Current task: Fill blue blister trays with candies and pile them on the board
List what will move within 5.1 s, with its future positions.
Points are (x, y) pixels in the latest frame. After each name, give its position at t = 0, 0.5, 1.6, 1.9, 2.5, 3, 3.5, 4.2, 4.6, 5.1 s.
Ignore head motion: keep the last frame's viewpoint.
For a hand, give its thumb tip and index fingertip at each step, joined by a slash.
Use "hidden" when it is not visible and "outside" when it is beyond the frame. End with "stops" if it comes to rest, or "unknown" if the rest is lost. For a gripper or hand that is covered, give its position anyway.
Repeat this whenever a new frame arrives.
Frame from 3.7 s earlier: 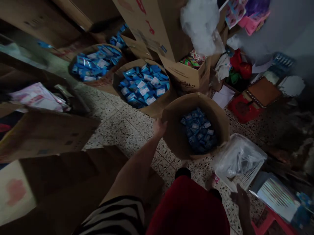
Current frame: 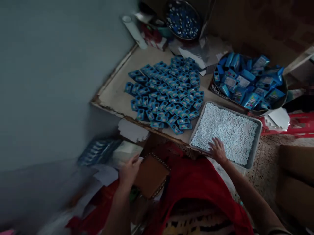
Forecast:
blue candy carton: hidden hidden (226, 74) (229, 80) (231, 103) (227, 126) (218, 113) (219, 114) (223, 125) (210, 128)
blue candy carton: hidden hidden (246, 103) (248, 104) (227, 120) (227, 136) (225, 128) (224, 130) (226, 131) (216, 128)
left hand: (139, 160)/(140, 157) (170, 121)/(174, 121) (224, 80)/(224, 73) (231, 83)/(228, 77) (232, 106)/(229, 100) (226, 137)/(232, 121) (218, 125)/(221, 114) (215, 125)/(224, 111) (216, 131)/(230, 121) (209, 138)/(216, 125)
right hand: (210, 148)/(208, 143) (209, 140)/(206, 137) (241, 104)/(255, 101) (260, 101)/(251, 102) (237, 118)/(229, 120) (235, 129)/(228, 129) (225, 127)/(227, 130) (227, 125)/(230, 126) (223, 122)/(224, 123) (225, 127)/(223, 128)

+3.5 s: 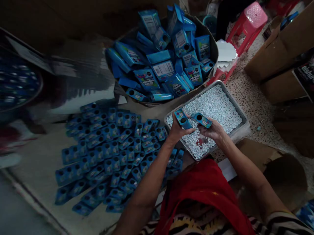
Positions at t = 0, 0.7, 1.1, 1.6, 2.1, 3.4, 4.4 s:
blue candy carton: (183, 119) (184, 119) (198, 124) (193, 133) (186, 131) (196, 122) (198, 126)
blue candy carton: (202, 120) (204, 122) (206, 123) (196, 126) (183, 124) (192, 115) (196, 121)
handful of white candies: hidden hidden hidden hidden hidden (217, 115) (210, 117)
left hand: (194, 129)/(185, 115) (192, 136)/(185, 109) (200, 137)/(199, 112) (201, 142)/(194, 122) (194, 135)/(185, 127) (202, 125)/(192, 115) (202, 127)/(196, 117)
right hand: (201, 119)/(205, 120) (201, 116)/(204, 111) (196, 119)/(197, 120) (202, 122)/(201, 120) (211, 123)/(211, 117) (222, 108)/(217, 108) (217, 112)/(209, 117)

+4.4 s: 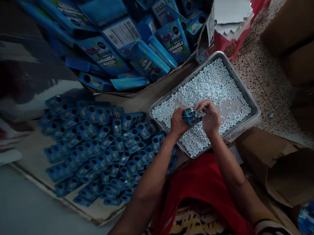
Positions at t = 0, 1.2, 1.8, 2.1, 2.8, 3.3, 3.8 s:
blue candy carton: (192, 120) (202, 117) (194, 118) (192, 120) (188, 122) (184, 123) (188, 126)
blue candy carton: (190, 114) (198, 108) (191, 111) (190, 113) (185, 114) (181, 115) (185, 119)
handful of white candies: (201, 112) (219, 107) (213, 112) (206, 110) (204, 108) (203, 108) (189, 113)
left hand: (198, 121)/(189, 109) (205, 122)/(195, 105) (198, 120)/(187, 109) (198, 123)/(187, 111) unknown
right hand: (212, 104)/(201, 111) (224, 99)/(221, 102) (221, 102)/(212, 109) (217, 97)/(204, 107) (200, 133)/(201, 121) (198, 101)/(199, 101) (192, 104)/(188, 103)

